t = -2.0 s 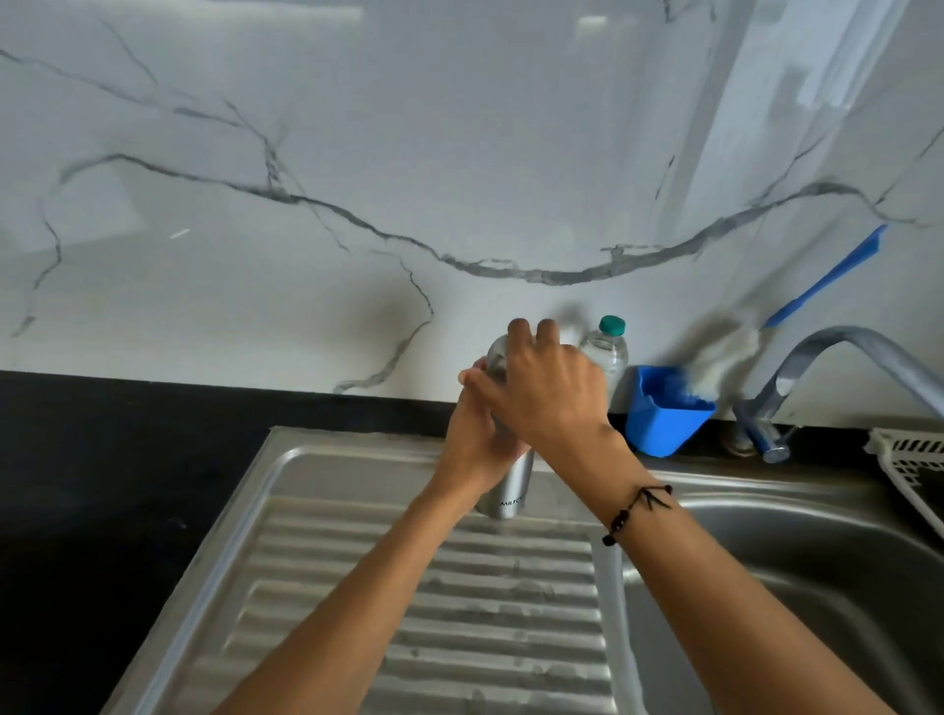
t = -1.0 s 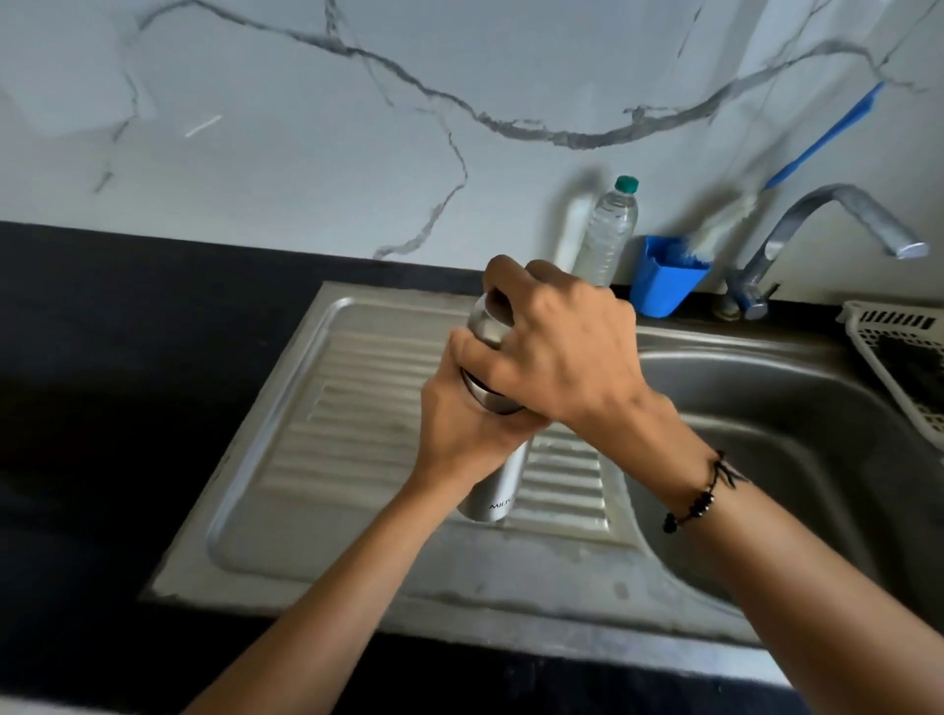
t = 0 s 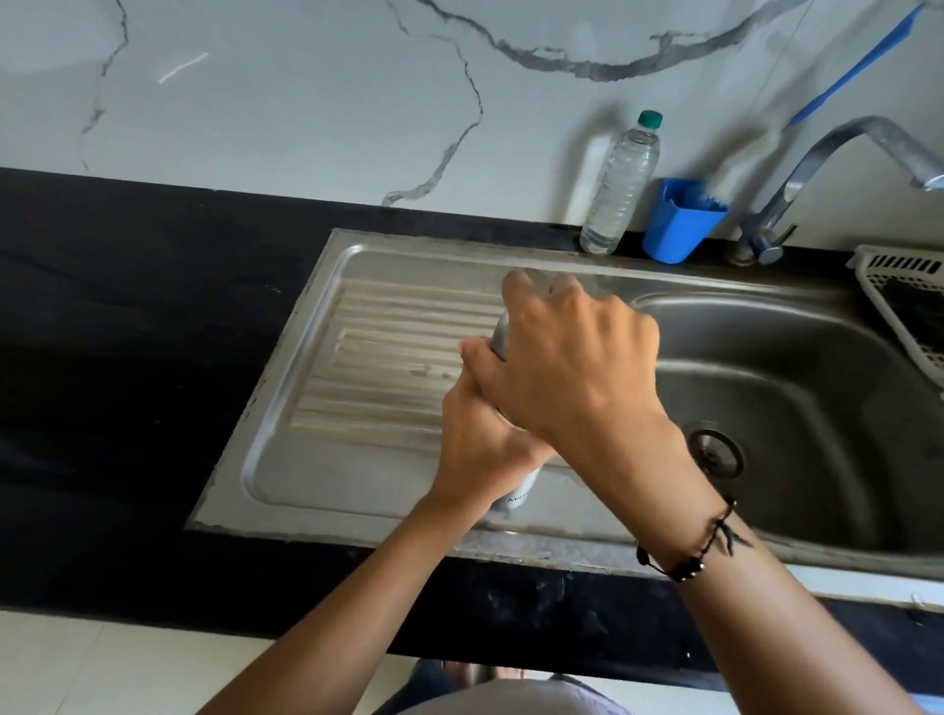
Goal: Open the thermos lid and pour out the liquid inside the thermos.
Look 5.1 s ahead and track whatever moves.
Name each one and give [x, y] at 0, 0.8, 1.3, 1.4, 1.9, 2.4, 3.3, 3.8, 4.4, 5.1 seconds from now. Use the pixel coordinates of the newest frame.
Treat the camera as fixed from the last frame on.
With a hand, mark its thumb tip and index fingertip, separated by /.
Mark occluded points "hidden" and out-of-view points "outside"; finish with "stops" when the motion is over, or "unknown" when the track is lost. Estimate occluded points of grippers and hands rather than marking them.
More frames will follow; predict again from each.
steel thermos cup lid: [509, 346] [521, 373] [525, 373] [523, 378] [544, 356] [548, 382] [555, 354] stops
black thermos stopper: hidden hidden hidden hidden [530, 396] [550, 371] [537, 363] [522, 362] [538, 390] [517, 364]
left hand: [571, 397]/[537, 376] [569, 436]/[538, 386] [567, 442]/[533, 381] [567, 444]/[536, 384] [572, 439]/[536, 368] [578, 448]/[547, 383] [568, 448]/[540, 374] [561, 436]/[536, 374] [564, 455]/[544, 387] [564, 458]/[547, 390]
right hand: [485, 321]/[524, 314] [467, 408]/[510, 309] [475, 394]/[516, 339] [515, 398]/[476, 358] [556, 394]/[490, 356] [542, 386]/[519, 362] [537, 296]/[547, 321] [490, 336]/[550, 356] [561, 388]/[463, 355] [485, 380]/[497, 340]

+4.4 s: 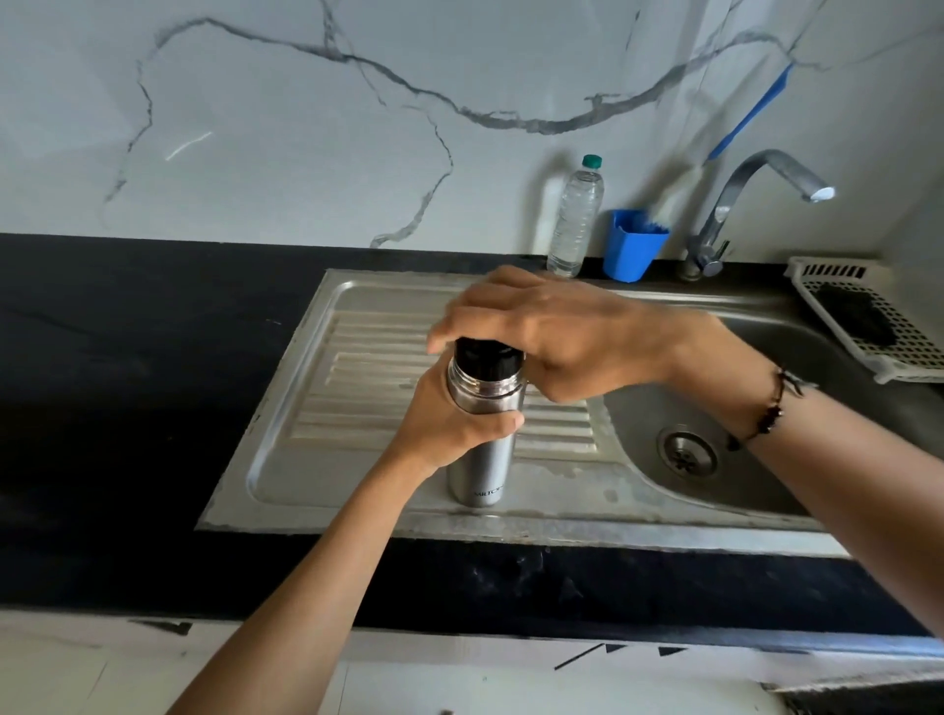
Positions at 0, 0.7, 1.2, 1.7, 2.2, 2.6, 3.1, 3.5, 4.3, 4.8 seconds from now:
stainless steel thermos body: [482, 442] [482, 445] [482, 443] [485, 434] [483, 435] [483, 430] [636, 404] [805, 399] [776, 420] [770, 421]
black thermos stopper: [488, 355] [475, 342] [479, 337] [526, 361] [519, 412] [533, 409] [517, 408] stops
left hand: [522, 420]/[504, 370] [522, 422]/[507, 371] [521, 425]/[503, 371] [521, 425]/[507, 372] [520, 422]/[501, 372] [522, 435]/[487, 369] [682, 434]/[641, 369] [848, 440]/[804, 363] [812, 453]/[792, 389] [801, 453]/[787, 393]
right hand: [510, 358]/[430, 335] [449, 354]/[460, 327] [470, 363]/[451, 342] [522, 386]/[515, 369] [512, 421]/[491, 393] [540, 414]/[533, 363] [700, 439]/[701, 409] [887, 467]/[874, 476] [908, 466]/[881, 481] [910, 464]/[883, 481]

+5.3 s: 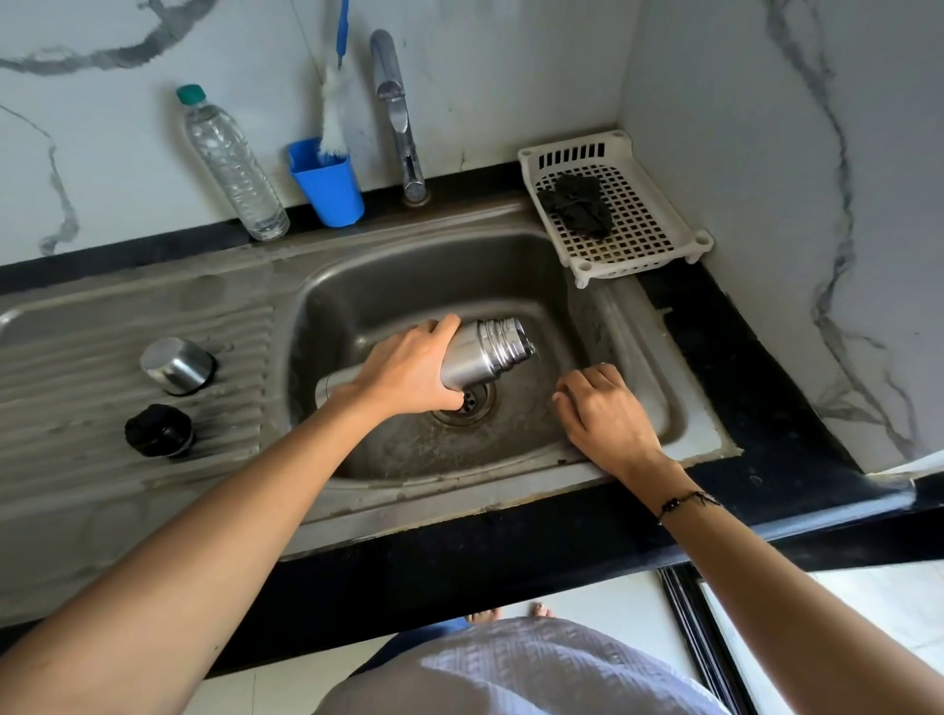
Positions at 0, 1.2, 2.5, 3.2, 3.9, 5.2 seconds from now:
stainless steel thermos body: [428, 367] [421, 356] [415, 353] [413, 350] stops
left hand: [459, 391]/[453, 325] [455, 382]/[452, 316] [449, 379]/[448, 309] [446, 376]/[446, 308] stops

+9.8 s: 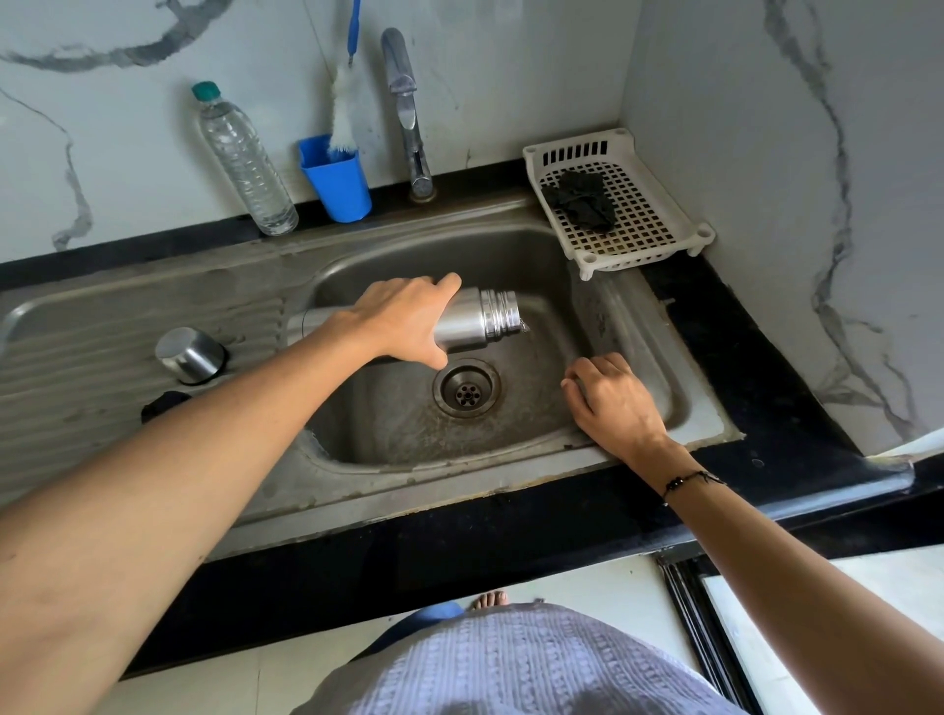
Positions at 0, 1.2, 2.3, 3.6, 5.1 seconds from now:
stainless steel thermos body: [404, 323] [396, 317] [392, 314] stops

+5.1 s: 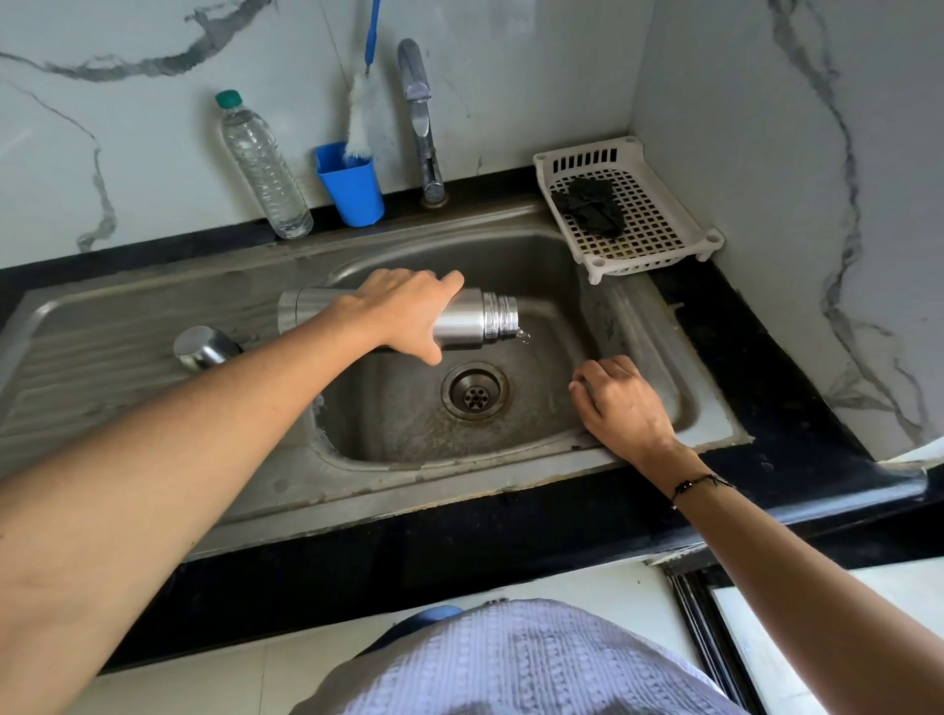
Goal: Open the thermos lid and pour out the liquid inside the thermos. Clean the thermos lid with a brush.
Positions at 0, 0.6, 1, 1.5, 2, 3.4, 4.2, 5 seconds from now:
stainless steel thermos body: [398, 315] [394, 313] [393, 315] [386, 315] [385, 312] [283, 350] [93, 445] [90, 453]
left hand: [434, 353]/[441, 297] [433, 350]/[441, 293] [433, 349]/[443, 289] [425, 352]/[436, 293] [424, 357]/[442, 294] [333, 361]/[287, 294] [139, 418]/[32, 413] [154, 452]/[23, 451]
right hand: [577, 380]/[581, 385] [578, 381]/[582, 386] [578, 381]/[582, 385] [578, 381]/[582, 385] [578, 382]/[583, 385] [510, 387]/[516, 393] [338, 423]/[360, 429] [317, 417]/[339, 427]

